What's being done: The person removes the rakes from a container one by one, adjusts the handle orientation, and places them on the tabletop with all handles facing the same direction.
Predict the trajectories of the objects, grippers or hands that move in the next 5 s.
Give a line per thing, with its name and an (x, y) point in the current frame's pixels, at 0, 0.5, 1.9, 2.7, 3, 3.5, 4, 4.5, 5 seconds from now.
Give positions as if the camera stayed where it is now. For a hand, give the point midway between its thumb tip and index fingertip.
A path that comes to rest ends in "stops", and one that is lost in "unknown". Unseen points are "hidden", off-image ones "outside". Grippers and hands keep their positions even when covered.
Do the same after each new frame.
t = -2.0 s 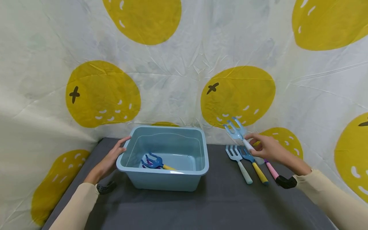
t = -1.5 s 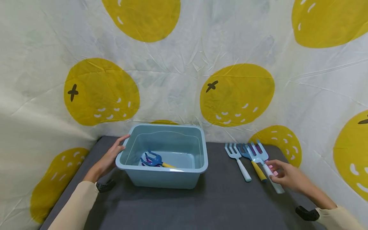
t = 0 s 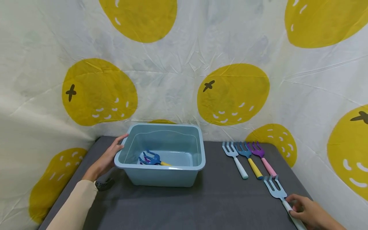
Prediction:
blue rake with yellow handle: (162, 163) (162, 163) (162, 163) (162, 163) (162, 163) (162, 163) (161, 163) (162, 158) (167, 142)
right hand: (292, 211) (289, 198) (194, 125) (164, 151) (165, 160) (167, 166) (168, 166) (169, 160) (173, 144)

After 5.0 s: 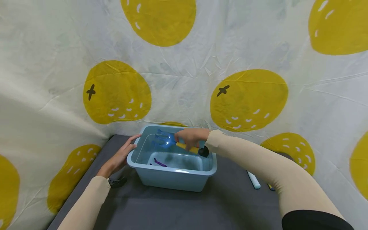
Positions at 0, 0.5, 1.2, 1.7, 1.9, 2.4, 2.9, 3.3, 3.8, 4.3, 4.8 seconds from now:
blue rake with yellow handle: (178, 144) (198, 133) (244, 150) (268, 177) (273, 188) (281, 205) (286, 215) (286, 217) (287, 218) stops
right hand: (185, 147) (204, 137) (251, 156) (275, 185) (281, 196) (289, 215) (293, 225) (293, 227) (294, 225) (280, 184) (240, 147)

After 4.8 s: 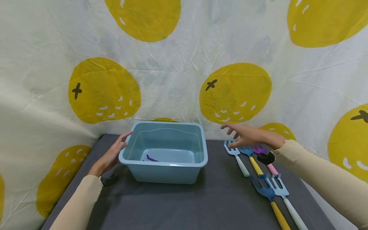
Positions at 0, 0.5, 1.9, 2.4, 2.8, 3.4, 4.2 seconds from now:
right hand: (228, 138) (195, 132) (164, 162) (168, 166) (169, 167) (166, 169) (168, 167)

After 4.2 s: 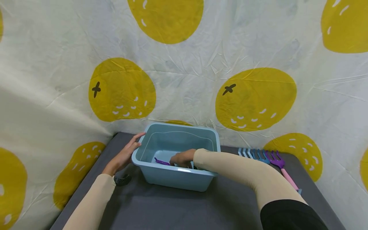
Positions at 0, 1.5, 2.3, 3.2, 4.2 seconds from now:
purple rake with pink handle: (173, 165) (202, 140) (243, 146) (263, 182) hidden
right hand: (180, 171) (206, 143) (247, 151) (268, 188) unknown

